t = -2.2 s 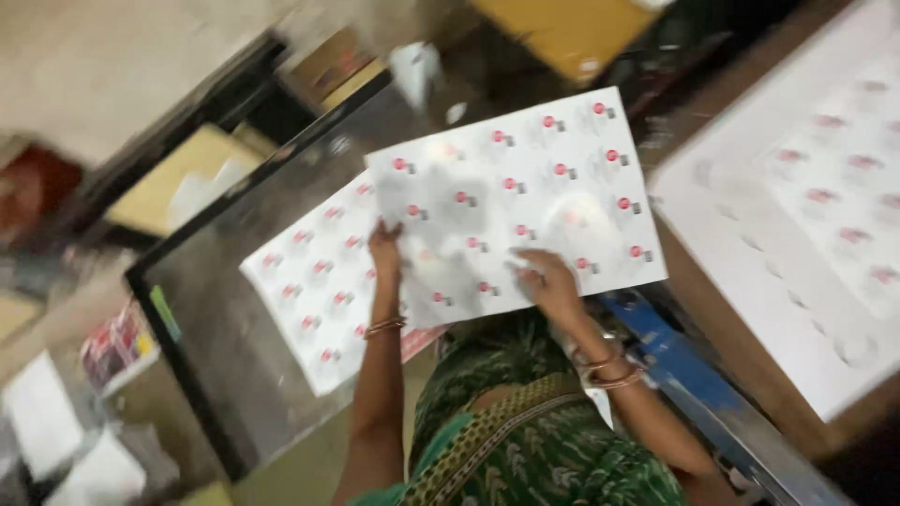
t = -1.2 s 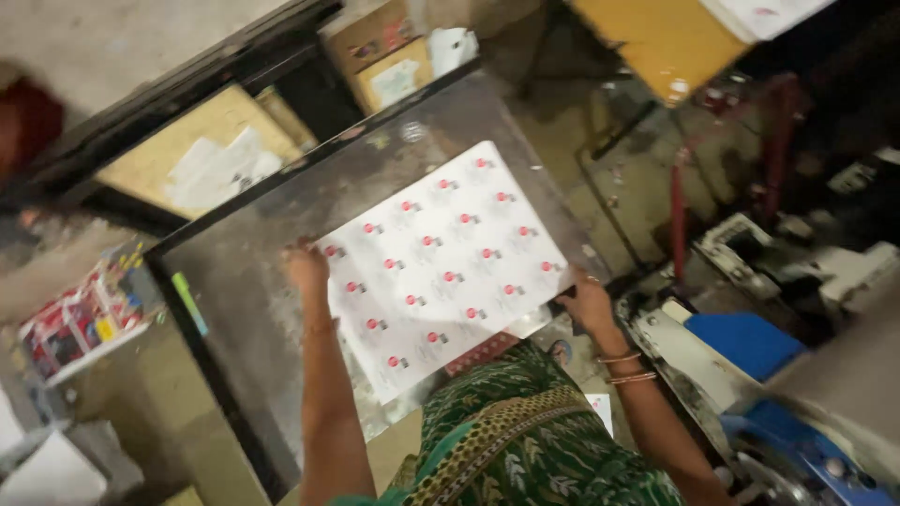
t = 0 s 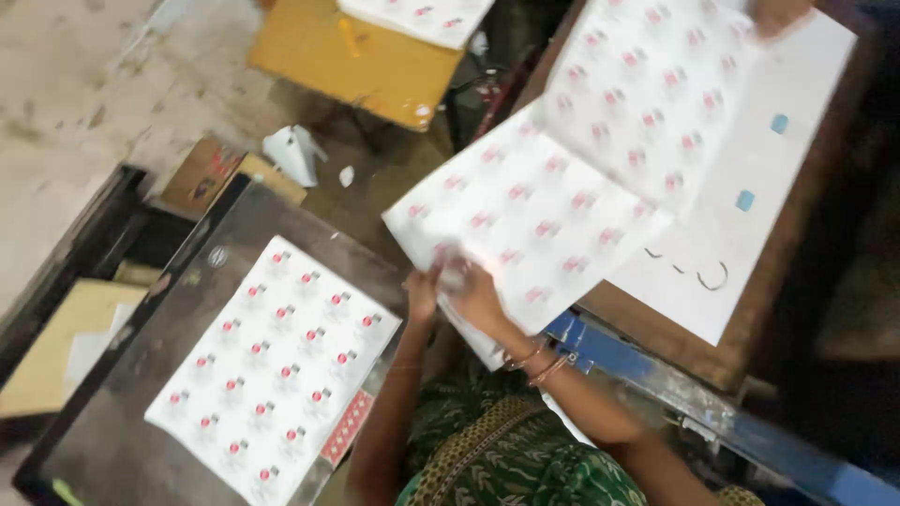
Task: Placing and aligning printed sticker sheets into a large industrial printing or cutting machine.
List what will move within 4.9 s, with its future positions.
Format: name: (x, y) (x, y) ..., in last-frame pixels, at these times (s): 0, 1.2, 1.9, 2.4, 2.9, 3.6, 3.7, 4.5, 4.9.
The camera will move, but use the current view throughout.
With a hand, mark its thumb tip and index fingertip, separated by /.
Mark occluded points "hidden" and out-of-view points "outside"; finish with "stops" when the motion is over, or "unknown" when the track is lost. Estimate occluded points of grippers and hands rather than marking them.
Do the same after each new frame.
white sticker sheet with red logos: (527, 225) (263, 373) (346, 372) (346, 372) hidden hidden hidden hidden hidden
white sticker sheet with red logos: (650, 91) hidden hidden (626, 198) (279, 377) (289, 391) (288, 397) (353, 368) (353, 368)
white sticker sheet with red logos: hidden hidden hidden (680, 70) (680, 70) (680, 70) (680, 70) (680, 70) (565, 210)
left hand: (440, 263)/(443, 267) (192, 396)/(186, 388) (376, 306)/(367, 293) (436, 296)/(428, 281) (240, 430)/(235, 426) (209, 408)/(209, 398) (207, 413)/(199, 404) (433, 297)/(422, 282) (472, 287)/(469, 276)
right hand: (440, 286)/(452, 260) (406, 328)/(396, 295) (880, 380)/(835, 333) (512, 264)/(530, 256) (400, 354)/(389, 336) (439, 342)/(436, 308) (440, 349)/(433, 306) outside (477, 290)/(499, 285)

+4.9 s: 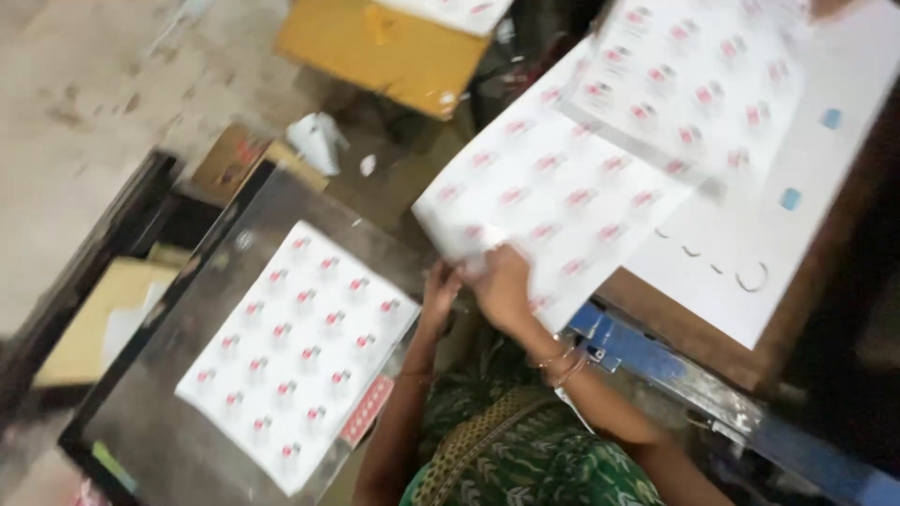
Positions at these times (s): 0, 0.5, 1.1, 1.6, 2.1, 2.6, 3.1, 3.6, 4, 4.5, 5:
white sticker sheet with red logos: (555, 197) (319, 343) (339, 331) (313, 321) (313, 321) (313, 321) hidden hidden hidden hidden hidden
white sticker sheet with red logos: (689, 77) hidden hidden hidden outside (507, 212) (320, 332) (343, 327) (328, 316) stops
white sticker sheet with red logos: hidden hidden hidden hidden hidden (708, 100) hidden hidden hidden outside (609, 210)
left hand: (461, 269)/(460, 258) (250, 395)/(248, 386) (226, 356)/(229, 345) (398, 299)/(387, 285) (443, 282)/(434, 270) (425, 274)/(415, 265) (237, 388)/(229, 392) (243, 348)/(229, 343) (370, 295)/(356, 283) (458, 259)/(454, 243) (481, 279)/(463, 256)
right hand: (461, 272)/(485, 268) (413, 337)/(407, 318) (441, 318)/(444, 281) (528, 313)/(528, 311) outside (439, 310)/(430, 294) (416, 354)/(396, 328) (447, 308)/(445, 275) (514, 307)/(513, 300) outside (518, 243)/(515, 251)

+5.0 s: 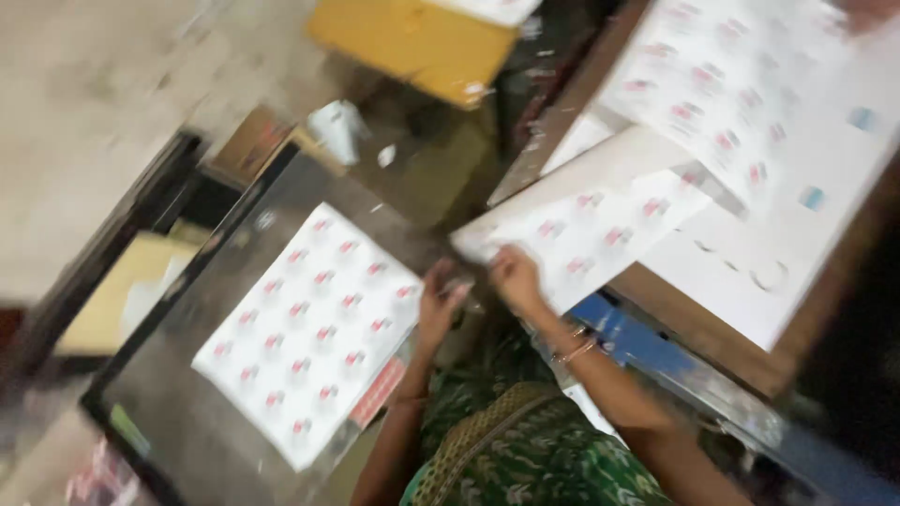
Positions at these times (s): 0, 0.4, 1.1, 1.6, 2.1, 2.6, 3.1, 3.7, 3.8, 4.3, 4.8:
white sticker sheet with red logos: (591, 225) (318, 317) (346, 320) (312, 321) (312, 321) (312, 321) hidden hidden hidden hidden hidden
white sticker sheet with red logos: (710, 84) hidden hidden hidden (898, 146) (558, 216) (329, 329) (331, 306) (318, 311) (330, 314) (330, 314)
white sticker sheet with red logos: hidden hidden hidden hidden hidden (709, 112) (709, 112) (709, 112) (709, 112) (709, 112) outside
left hand: (461, 289)/(444, 265) (236, 368)/(229, 364) (229, 344)/(230, 343) (433, 291)/(424, 272) (450, 273)/(441, 258) (464, 227)/(461, 224) (242, 358)/(236, 353) (224, 332)/(221, 322) (222, 330)/(205, 324) (406, 275)/(399, 263) (425, 290)/(417, 277)
right hand: (498, 255)/(495, 262) (393, 342)/(383, 319) (441, 309)/(441, 274) (573, 296)/(570, 300) (824, 239)/outside (468, 301)/(472, 276) (407, 351)/(395, 326) (426, 296)/(422, 260) (398, 303)/(406, 270) (755, 367)/(711, 345) (780, 205)/(800, 201)

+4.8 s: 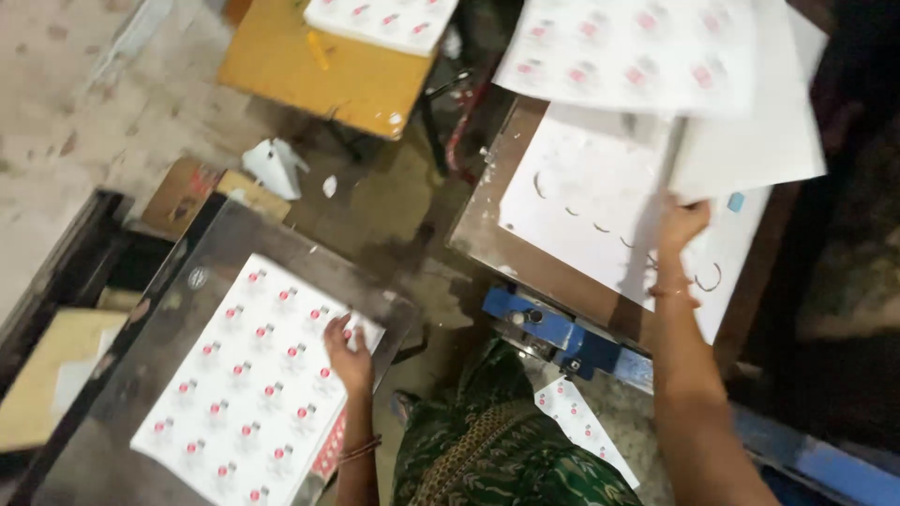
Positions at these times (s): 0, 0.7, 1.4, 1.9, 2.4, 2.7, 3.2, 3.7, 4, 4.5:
white sticker sheet with red logos: (759, 126) (239, 393) (230, 392) (275, 351) (275, 351) (275, 351) (275, 351) hidden hidden hidden
white sticker sheet with red logos: (633, 42) hidden hidden hidden (665, 141) (403, 219) (258, 372) (289, 348) (265, 360) (265, 360)
left hand: (360, 328)/(349, 315) (183, 452)/(182, 455) (174, 410)/(155, 406) (402, 311)/(386, 294) (429, 298)/(422, 284) (343, 306)/(342, 308) (197, 442)/(187, 447) (179, 401)/(178, 395) (229, 364)/(208, 359) (375, 293)/(368, 282)
right hand: (672, 191)/(688, 185) (358, 375)/(343, 353) (390, 341)/(380, 305) (637, 256)/(637, 263) (580, 202)/(613, 196) (387, 349)/(379, 328) (372, 362)/(358, 338) (405, 317)/(400, 287) (427, 311)/(426, 295) (781, 208)/(826, 204)

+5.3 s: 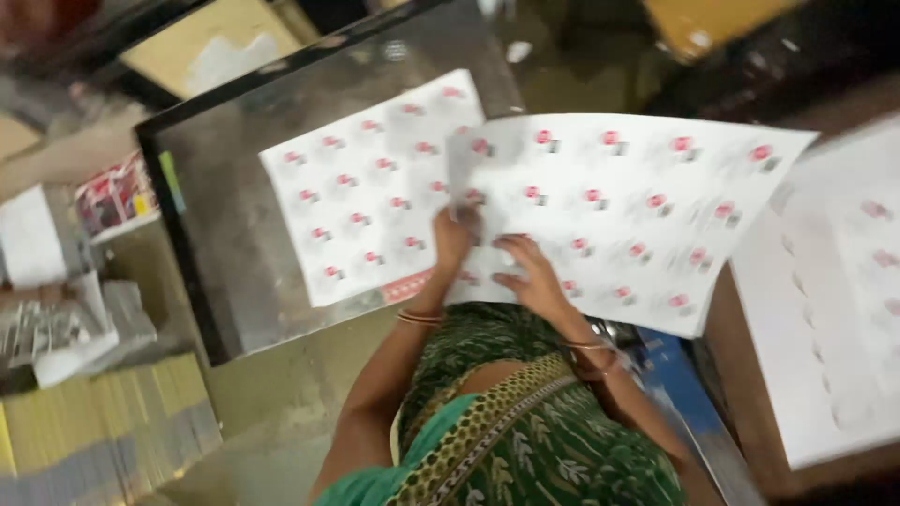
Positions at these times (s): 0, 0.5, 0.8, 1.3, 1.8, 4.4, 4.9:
white sticker sheet with red logos: (612, 218) (408, 198) (441, 195) (423, 186) (423, 186) hidden hidden
white sticker sheet with red logos: (869, 267) hidden hidden hidden outside (703, 284) (703, 284)
white sticker sheet with red logos: hidden hidden hidden hidden hidden outside (769, 279)
left hand: (470, 213)/(465, 212) (309, 207)/(295, 202) (321, 159)/(315, 146) (448, 189)/(441, 169) (577, 223)/(577, 200) (685, 286)/(740, 252) (511, 215)/(501, 209)
right hand: (502, 273)/(506, 241) (515, 263)/(526, 220) (543, 248)/(567, 207) (604, 291)/(614, 280) outside outside (584, 290)/(584, 261)

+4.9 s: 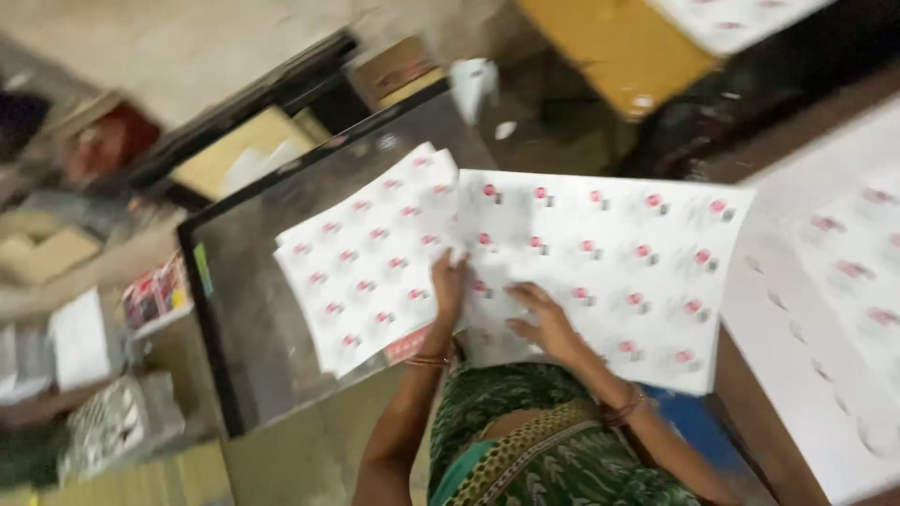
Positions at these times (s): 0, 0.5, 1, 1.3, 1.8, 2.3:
white sticker sheet with red logos: (598, 274) (353, 256) (352, 255) (388, 268) (620, 315) (620, 315)
left hand: (461, 260)/(453, 256) (323, 294)/(314, 292) (317, 233)/(322, 227) (336, 237)/(324, 228) (500, 270)/(497, 255) (590, 248)/(591, 240)
right hand: (515, 316)/(511, 290) (477, 299)/(477, 269) (534, 300)/(539, 262) (535, 305)/(550, 281) outside (615, 288)/(646, 265)

